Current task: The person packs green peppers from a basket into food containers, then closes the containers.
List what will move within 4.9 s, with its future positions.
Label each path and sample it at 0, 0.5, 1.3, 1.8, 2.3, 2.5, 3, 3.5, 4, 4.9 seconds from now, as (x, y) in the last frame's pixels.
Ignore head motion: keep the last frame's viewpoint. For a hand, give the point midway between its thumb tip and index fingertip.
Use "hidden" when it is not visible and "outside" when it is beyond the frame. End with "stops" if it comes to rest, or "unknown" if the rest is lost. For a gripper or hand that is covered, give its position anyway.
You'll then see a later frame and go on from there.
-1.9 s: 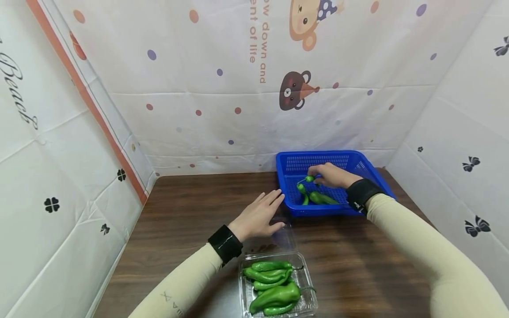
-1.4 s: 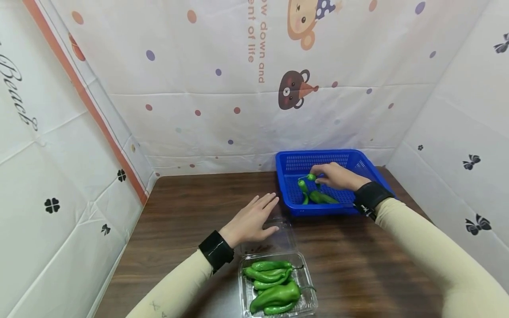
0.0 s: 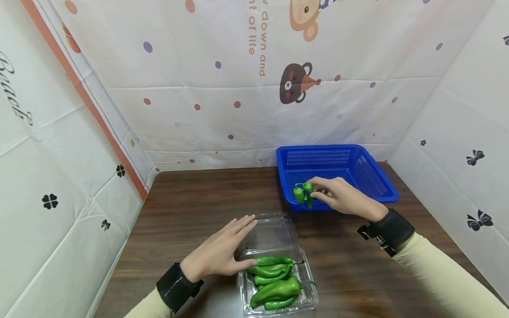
pair of small green peppers: (303, 193) (304, 206) (304, 234) (299, 244) (284, 263) (278, 269) (269, 270) stops
left hand: (258, 243) (255, 258) (252, 273) (253, 278) (252, 279) (252, 277) (250, 275) unknown
right hand: (311, 193) (311, 205) (311, 233) (306, 244) (293, 261) (287, 267) (276, 272) (275, 272) (274, 273) (277, 267)

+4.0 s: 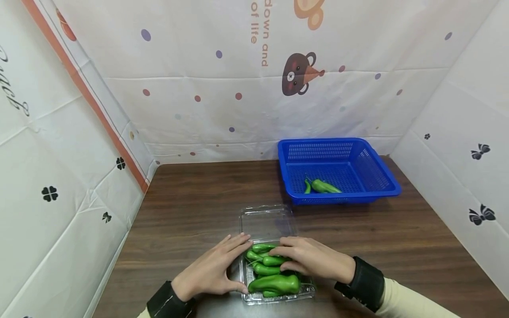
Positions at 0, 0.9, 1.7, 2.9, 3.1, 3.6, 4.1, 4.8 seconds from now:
left hand: (252, 270) (259, 254) (277, 229) (293, 204) unknown
right hand: (275, 266) (278, 261) (286, 237) (308, 183) (311, 181) (314, 178) (317, 180) (314, 182)

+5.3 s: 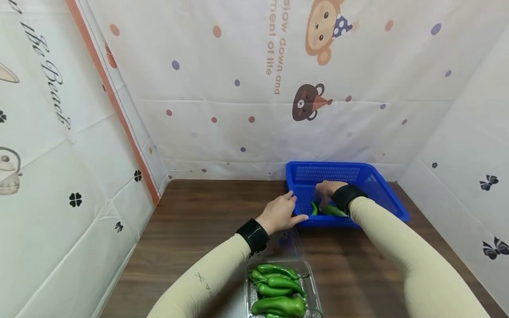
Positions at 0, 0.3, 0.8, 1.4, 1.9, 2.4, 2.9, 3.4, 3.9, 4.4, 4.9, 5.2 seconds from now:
large light green pepper: (332, 210) (333, 210) (333, 210) (335, 208) (333, 205) (331, 203) (330, 197) (325, 190) (325, 190) (317, 195) (310, 207) (307, 215)
left hand: (304, 209) (304, 209) (304, 209) (304, 209) (304, 209) (304, 209) (304, 208) (301, 207) (295, 211) (291, 222) (282, 234) (273, 241)
right hand: (322, 207) (322, 208) (324, 209) (320, 201) (327, 202) (334, 199) (337, 197) (336, 194) (338, 197) (333, 204) (330, 217) (328, 226)

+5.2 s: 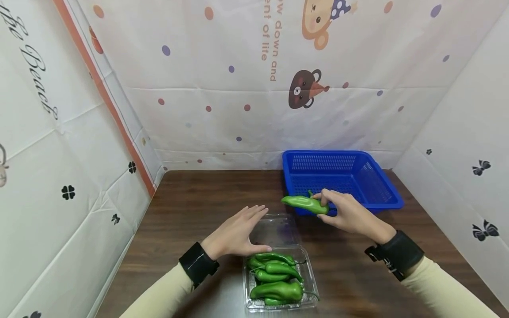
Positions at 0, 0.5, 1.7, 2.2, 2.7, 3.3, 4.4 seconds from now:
large light green pepper: (305, 204) (302, 215) (292, 248) (284, 269) (280, 282) (276, 285) (275, 281)
left hand: (270, 231) (267, 242) (261, 266) (259, 271) (260, 273) (260, 278) (260, 278)
right hand: (324, 215) (322, 226) (315, 262) (307, 282) (300, 297) (285, 288) (283, 283)

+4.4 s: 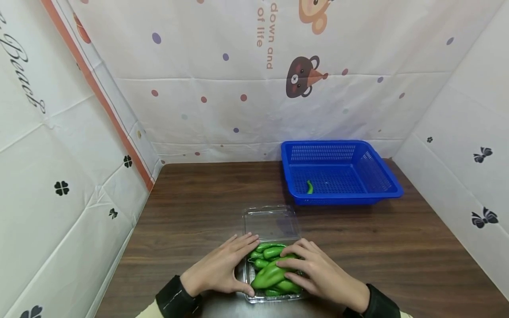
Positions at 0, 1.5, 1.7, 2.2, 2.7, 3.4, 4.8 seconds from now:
small curved green pepper: (310, 187) (310, 187) (310, 187) (310, 187) (310, 187) (307, 189) (300, 183)
left hand: (258, 270) (288, 206) (291, 201) (295, 192) stops
right hand: (282, 275) (311, 191) (312, 187) (312, 186) (314, 187) (311, 192) (314, 186)

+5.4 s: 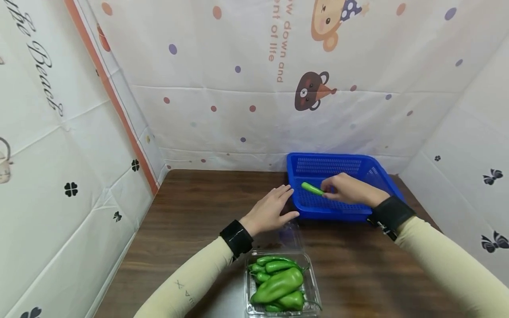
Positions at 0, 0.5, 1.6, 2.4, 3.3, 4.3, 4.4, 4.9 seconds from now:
small curved green pepper: (313, 189) (307, 208) (281, 266) (273, 297) (270, 286) (276, 293) (275, 291) (281, 284)
left hand: (298, 203) (291, 214) (266, 238) (262, 246) (261, 259) stops
right hand: (325, 198) (320, 219) (296, 278) (286, 303) (283, 291) (288, 294) (289, 294) (294, 287)

